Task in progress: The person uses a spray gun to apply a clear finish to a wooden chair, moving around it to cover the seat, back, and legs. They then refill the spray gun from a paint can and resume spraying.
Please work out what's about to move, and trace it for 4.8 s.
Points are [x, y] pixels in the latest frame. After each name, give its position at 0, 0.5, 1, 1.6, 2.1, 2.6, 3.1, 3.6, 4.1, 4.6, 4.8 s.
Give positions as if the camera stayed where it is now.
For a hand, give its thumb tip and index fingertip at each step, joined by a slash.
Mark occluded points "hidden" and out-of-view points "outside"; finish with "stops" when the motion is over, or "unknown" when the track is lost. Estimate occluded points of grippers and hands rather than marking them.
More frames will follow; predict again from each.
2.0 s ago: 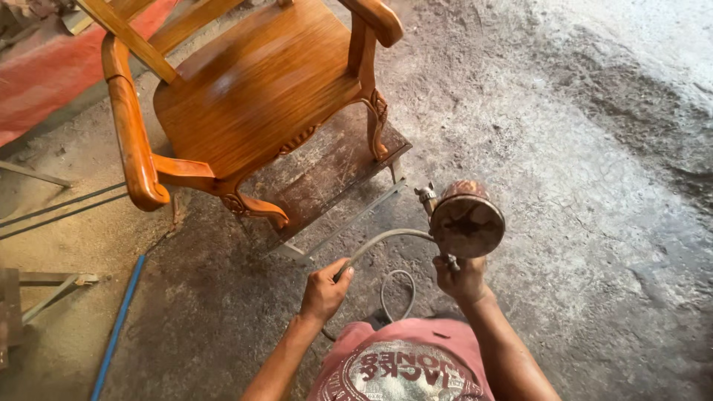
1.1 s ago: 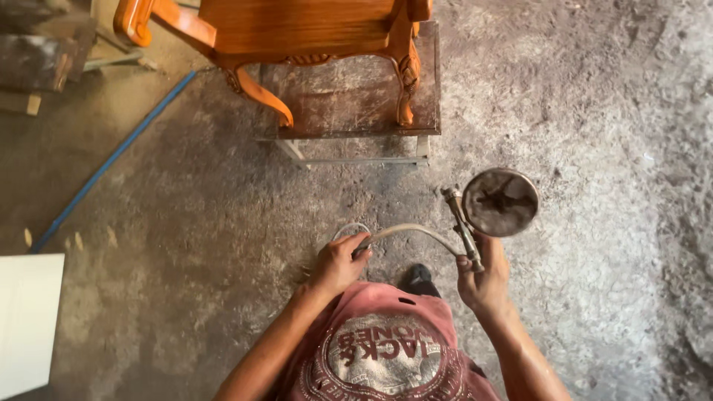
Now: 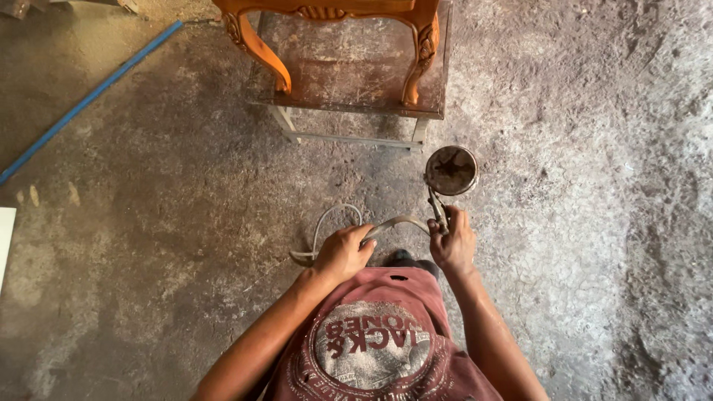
metal spray gun with paint cup: [449, 178] [468, 195] [461, 172] [474, 156] [519, 139] [542, 104] [613, 46] outside outside outside outside
grey air hose: [397, 219] [405, 219] [443, 214] [457, 199] [475, 182] [484, 172] [486, 144] [500, 91] [497, 85] outside outside
left hand: [373, 242]/[373, 230] [375, 246]/[380, 236] [433, 235]/[428, 223] [453, 220]/[443, 204] [455, 205]/[450, 197] [455, 197]/[452, 183] [445, 179]/[440, 162] [459, 155]/[451, 138] [428, 160]/[421, 139] [502, 78]/[491, 64] [564, 22]/[547, 5]
right hand: [432, 218]/[446, 206] [451, 232]/[465, 214] [464, 207]/[471, 189] [471, 182]/[478, 168] [518, 179]/[521, 166] [552, 165]/[543, 153] [600, 124]/[574, 112] outside/[579, 9] outside/[592, 4] outside outside

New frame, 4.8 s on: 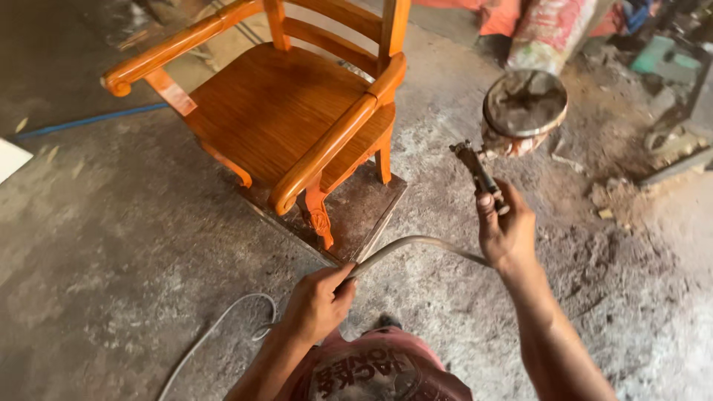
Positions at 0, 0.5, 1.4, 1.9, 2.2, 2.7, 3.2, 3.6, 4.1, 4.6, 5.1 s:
metal spray gun with paint cup: [513, 123] outside outside [493, 161] [462, 208] [420, 219] [278, 99] [269, 53] [249, 37] [222, 21] outside
grey air hose: [410, 239] [446, 172] [447, 167] [397, 248] [382, 276] [288, 289] [144, 249] [153, 184] [155, 140] [153, 119] [141, 55]
left hand: [354, 281]/[353, 262] [385, 249]/[379, 229] [381, 251]/[378, 234] [363, 276]/[355, 269] [363, 301]/[354, 291] [233, 330]/[229, 327] [85, 297]/[76, 281] [114, 216]/[111, 206] [114, 167]/[118, 156] [121, 136]/[127, 131] [101, 104]/[106, 91]
right hand: [480, 196]/[487, 182] [572, 50]/[572, 52] [624, 55]/[595, 58] [481, 200]/[468, 210] [450, 225]/[442, 237] [380, 285]/[377, 260] [259, 164]/[267, 174] [252, 95]/[274, 113] [225, 93]/[248, 104] [197, 78]/[229, 93] outside

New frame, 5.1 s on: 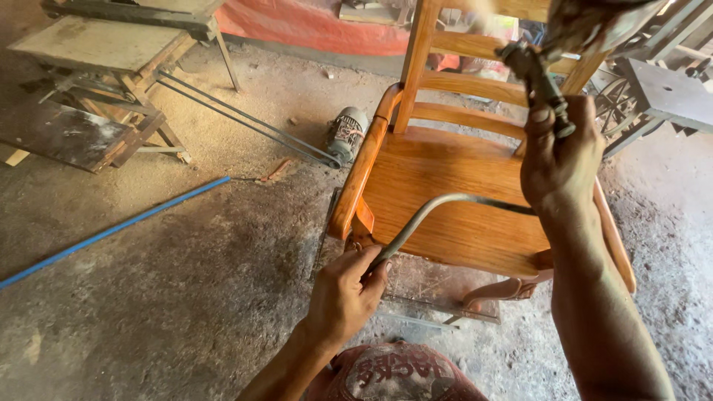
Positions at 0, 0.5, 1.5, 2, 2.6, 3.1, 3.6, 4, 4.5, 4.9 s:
metal spray gun with paint cup: [566, 45] [501, 124] [514, 179] [612, 207] [532, 106] [625, 185] [492, 161] [602, 183] [653, 88] [544, 75]
grey air hose: [440, 199] [432, 241] [433, 261] [469, 271] [440, 223] [473, 247] [430, 236] [470, 248] [490, 217] [443, 201]
left hand: [385, 265]/[383, 249] [395, 275]/[393, 262] [406, 291]/[402, 273] [429, 297]/[426, 283] [402, 270]/[398, 258] [434, 280]/[431, 263] [408, 271]/[403, 254] [430, 276]/[428, 257] [433, 266]/[428, 249] [403, 256]/[396, 238]
right hand: [542, 108]/[550, 116] [486, 191]/[496, 199] [485, 227]/[488, 240] [549, 241]/[553, 256] [528, 135]/[510, 162] [565, 217]/[564, 226] [461, 215]/[468, 215] [550, 224]/[550, 237] [655, 91]/[626, 116] [553, 102]/[525, 126]

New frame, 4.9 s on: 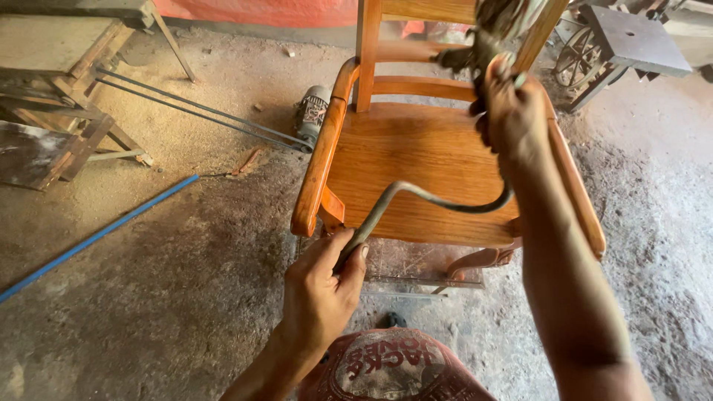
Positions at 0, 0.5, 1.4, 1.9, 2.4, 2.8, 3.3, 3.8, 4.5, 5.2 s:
metal spray gun with paint cup: [496, 33] [562, 99] [508, 61] [674, 92] [510, 31] [626, 37] [614, 10] outside outside [587, 117]
grey air hose: [399, 186] [425, 211] [401, 193] [460, 201] [393, 178] [446, 184] [429, 168] [416, 145] [487, 180] [477, 234]
left hand: [363, 250]/[354, 232] [387, 259]/[381, 241] [371, 254]/[362, 235] [406, 253]/[398, 233] [362, 246]/[353, 230] [395, 244]/[387, 225] [384, 239]/[377, 225] [371, 228]/[360, 211] [420, 242]/[413, 224] [437, 262]/[431, 251]
right hand: [508, 63]/[483, 92] [517, 160]/[509, 171] [473, 136]/[473, 147] [593, 138]/[585, 156] [469, 108]/[471, 122] [568, 99]/[563, 119] [554, 78]/[544, 99] [546, 18]/[534, 35] [655, 100]/[644, 116] [548, 183]/[565, 200]

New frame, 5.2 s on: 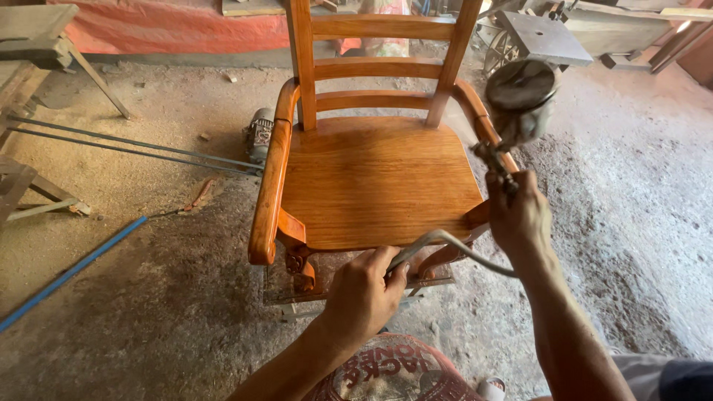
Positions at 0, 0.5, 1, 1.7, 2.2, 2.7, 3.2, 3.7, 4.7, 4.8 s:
metal spray gun with paint cup: [515, 114] [606, 17] [513, 143] [490, 110] [510, 211] outside [406, 374] [531, 319] outside outside
grey air hose: [439, 234] [454, 180] [440, 250] [411, 234] [387, 301] outside outside [346, 382] outside outside
left hand: [407, 267]/[400, 257] [399, 252]/[389, 241] [410, 276]/[401, 262] [384, 273]/[378, 264] [341, 340]/[338, 320] outside outside/[257, 398] [270, 368]/[282, 361] outside outside
right hand: [494, 176]/[510, 190] [584, 74]/[585, 94] [489, 197]/[505, 210] [476, 147]/[470, 162] [479, 265]/[463, 273] outside outside [480, 337]/[484, 361] outside outside

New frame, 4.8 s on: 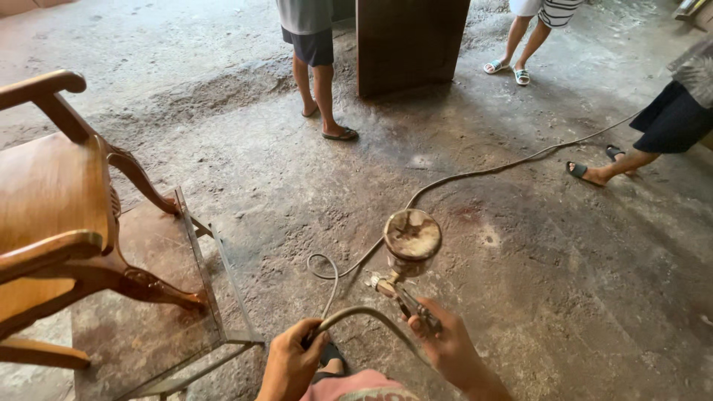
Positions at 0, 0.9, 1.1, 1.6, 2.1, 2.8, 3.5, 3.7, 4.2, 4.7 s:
metal spray gun with paint cup: [408, 251] [378, 396] outside [405, 365] [306, 347] [236, 340] [260, 311] [265, 311] [80, 288] outside
grey air hose: [362, 310] outside outside outside outside outside [199, 382] [197, 381] [147, 383] outside
left hand: [325, 335]/[322, 325] outside outside outside outside outside outside outside outside outside
right hand: [413, 318]/[406, 318] outside outside outside outside [245, 394]/[257, 377] [259, 368]/[260, 348] [246, 377]/[244, 345] [105, 387]/[110, 366] outside

